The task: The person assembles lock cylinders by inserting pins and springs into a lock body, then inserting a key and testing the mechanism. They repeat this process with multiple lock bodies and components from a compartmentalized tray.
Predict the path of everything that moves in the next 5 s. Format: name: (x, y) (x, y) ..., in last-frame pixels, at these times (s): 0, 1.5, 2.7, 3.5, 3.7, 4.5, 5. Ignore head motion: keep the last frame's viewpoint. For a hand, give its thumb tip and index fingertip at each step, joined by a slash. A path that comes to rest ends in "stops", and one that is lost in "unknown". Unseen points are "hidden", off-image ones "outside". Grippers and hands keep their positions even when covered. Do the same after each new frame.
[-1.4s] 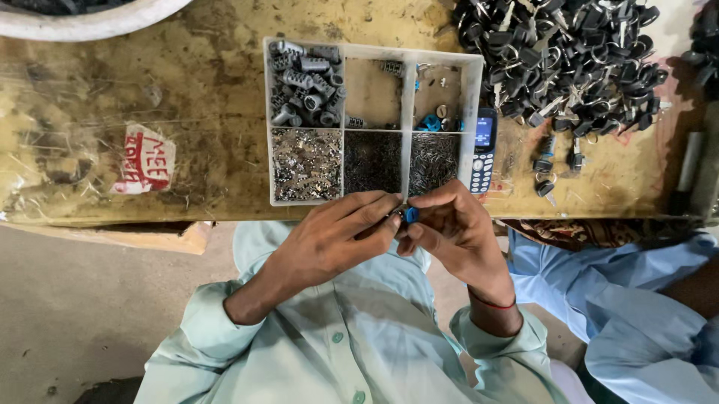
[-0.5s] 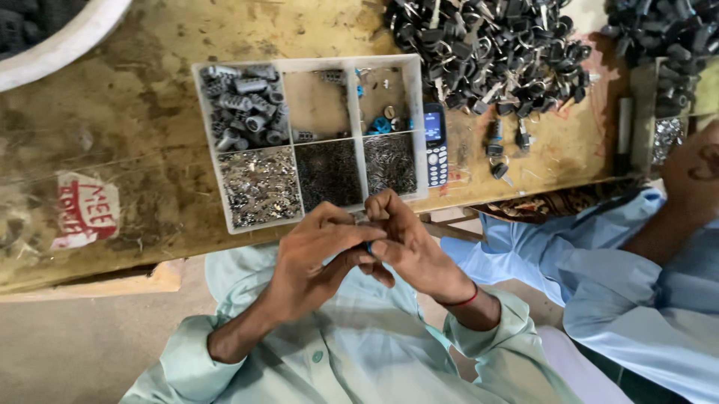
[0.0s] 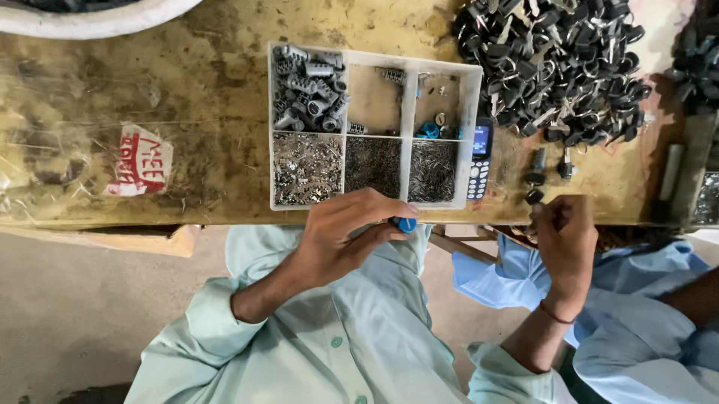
grey lock cylinder with blue cap: (404, 223) (390, 229) hidden hidden hidden hidden hidden
blue-capped lock cylinder with black keys: (535, 180) (421, 204) hidden hidden hidden hidden hidden
left hand: (400, 232)/(409, 208) (386, 239)/(388, 216) (318, 186)/(313, 184) (315, 183)/(306, 181) (316, 187)/(306, 181) (354, 211)/(358, 195) (363, 214)/(363, 203)
right hand: (534, 200)/(550, 201) (389, 253)/(411, 215) (379, 197)/(381, 183) (383, 177)/(385, 169) (381, 178)/(385, 171) (384, 208)/(377, 212) (384, 208)/(393, 193)

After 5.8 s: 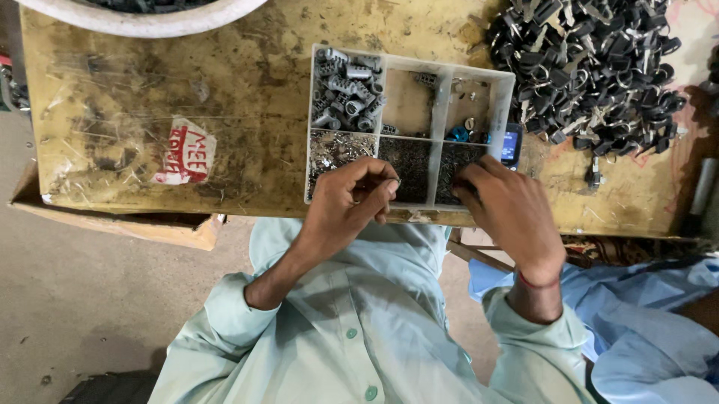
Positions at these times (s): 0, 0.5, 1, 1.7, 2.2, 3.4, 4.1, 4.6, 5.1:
grey slotted lock cylinder: (425, 80) (425, 80) (425, 80) (429, 80) (425, 187) (413, 211) (410, 198) stops
left hand: (392, 189)/(394, 182) (394, 193)/(394, 187) (401, 213)/(405, 210) (393, 195)/(397, 197) (397, 201)/(401, 202) (402, 215)/(403, 204) (403, 204)/(406, 197) (402, 205)/(405, 199) (391, 210)/(409, 199)
right hand: (456, 190)/(458, 178) (451, 185)/(456, 178) (416, 220)/(419, 209) (430, 99)/(439, 88) (425, 201)/(429, 163) (463, 91)/(467, 81) (473, 95)/(477, 87) (467, 120)/(468, 105) (454, 181)/(436, 167)

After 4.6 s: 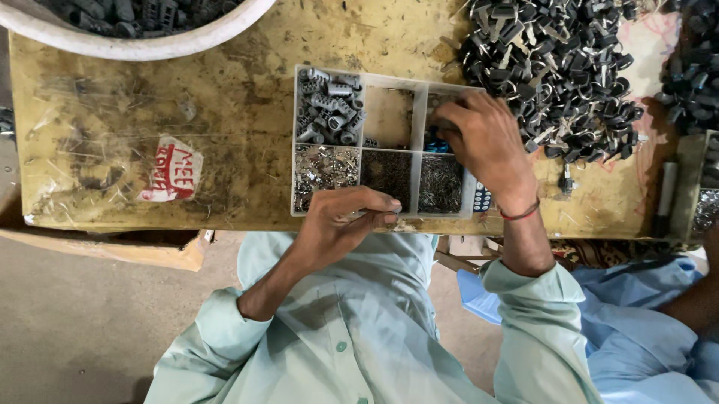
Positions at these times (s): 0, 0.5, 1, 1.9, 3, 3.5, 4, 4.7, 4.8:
grey slotted lock cylinder: (394, 210) (394, 207) (393, 227) (391, 226) (395, 224) (395, 235) (387, 233) (393, 245) (393, 245)
blue lock cap: hidden (418, 186) (395, 228) (398, 229) (396, 224) (397, 236) (395, 233) (399, 246) (400, 246)
pair of black-headed keys: (566, 182) (566, 182) (566, 182) (582, 188) (551, 180) stops
black-headed keys on a ring: hidden hidden hidden hidden (583, 181) (438, 235) (438, 236) (413, 244) (416, 243)
left hand: (386, 216)/(389, 210) (376, 222)/(392, 210) (377, 244)/(396, 210) (391, 234)/(396, 213) (388, 229)/(393, 215) (391, 242)/(396, 223) (388, 241)/(393, 217) (381, 253)/(397, 229) (382, 254)/(400, 230)
right hand: (444, 133)/(444, 120) (435, 191)/(417, 178) (400, 233)/(402, 195) (573, 178)/(583, 173) (602, 180)/(596, 190) (442, 240)/(433, 229) (426, 230)/(437, 216) (416, 253)/(408, 210) (420, 253)/(411, 214)

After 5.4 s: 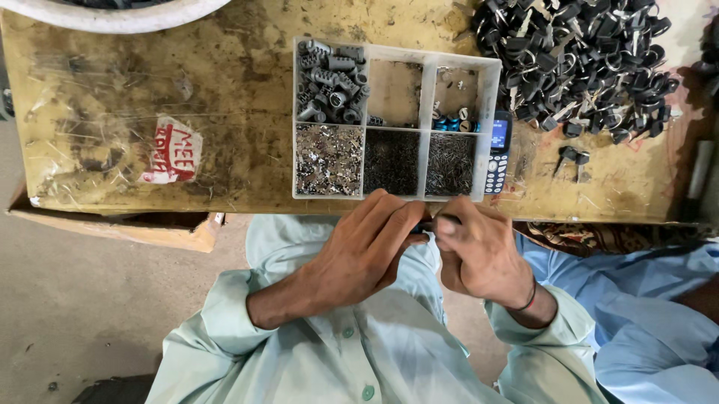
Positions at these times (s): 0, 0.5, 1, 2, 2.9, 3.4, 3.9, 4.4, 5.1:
blue lock cap: (418, 229) (422, 218) (421, 202) (423, 205) (426, 219) (428, 229) (417, 233) (411, 236) (419, 229)
black-headed keys on a ring: (443, 223) (448, 215) (436, 192) (449, 203) (452, 218) (454, 227) (439, 228) (431, 237) (441, 228)
left hand: (415, 240)/(418, 208) (403, 237)/(419, 198) (404, 211)/(411, 182) (393, 218)/(411, 182) (414, 248)/(418, 221) (417, 250)/(425, 210) (414, 246)/(418, 208) (408, 251)/(416, 218) (398, 251)/(406, 212)
right hand: (443, 230)/(439, 216) (445, 220)/(449, 186) (445, 200)/(431, 170) (458, 207)/(445, 160) (445, 233)/(418, 197) (456, 233)/(458, 182) (449, 236)/(451, 195) (441, 235)/(433, 214) (440, 243)/(451, 178)

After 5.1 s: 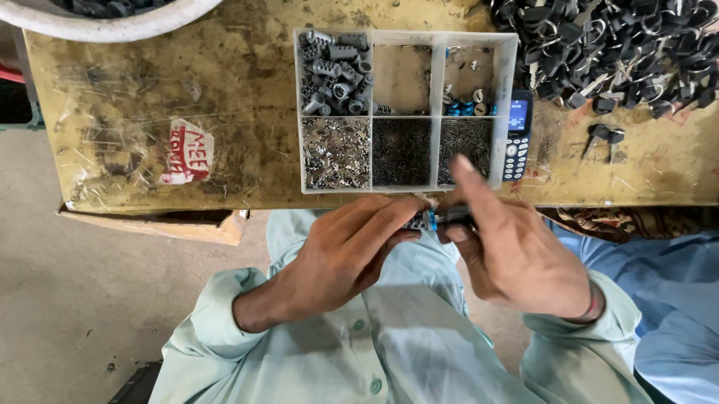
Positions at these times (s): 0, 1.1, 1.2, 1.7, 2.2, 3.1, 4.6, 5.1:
grey slotted lock cylinder: (416, 222) (421, 188) (417, 185) (427, 198) (624, 145) (566, 117) stops
blue lock cap: (431, 220) (426, 178) (422, 175) (438, 198) (624, 155) (563, 132) stops
black-headed keys on a ring: (456, 218) (443, 158) (437, 153) (456, 195) (624, 168) (562, 152) stops
left hand: (412, 242)/(418, 202) (424, 200)/(425, 173) (421, 193)/(420, 166) (418, 209)/(421, 179) (389, 205)/(395, 172) (349, 178)/(347, 162) (406, 170)/(414, 155) (403, 173)/(401, 153)
right hand: (458, 232)/(465, 164) (429, 196)/(447, 179) (427, 189)/(443, 171) (433, 214)/(444, 155) (574, 185)/(609, 148) (406, 166)/(411, 155) (425, 165)/(408, 171) (416, 170)/(426, 156)

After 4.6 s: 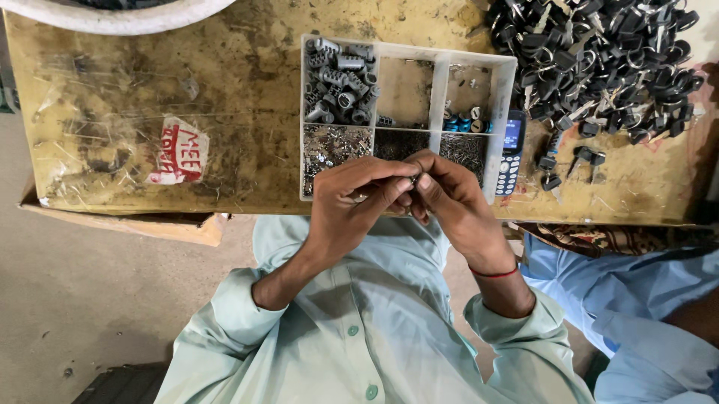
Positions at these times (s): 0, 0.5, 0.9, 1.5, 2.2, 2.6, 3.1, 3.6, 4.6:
left hand: (403, 181)/(411, 167) (399, 183)/(398, 164) (391, 183)/(394, 178) (409, 190)/(414, 184) (407, 231)/(408, 223) (400, 232)/(404, 222) (391, 207)/(392, 205) (391, 209)/(392, 206) (384, 207)/(388, 203)
right hand: (421, 177)/(403, 181) (412, 181)/(422, 168) (454, 185)/(461, 176) (418, 194)/(432, 189) (422, 231)/(431, 225) (423, 224)/(426, 202) (422, 149)/(428, 131) (489, 150)/(478, 157) (402, 121)/(398, 111)

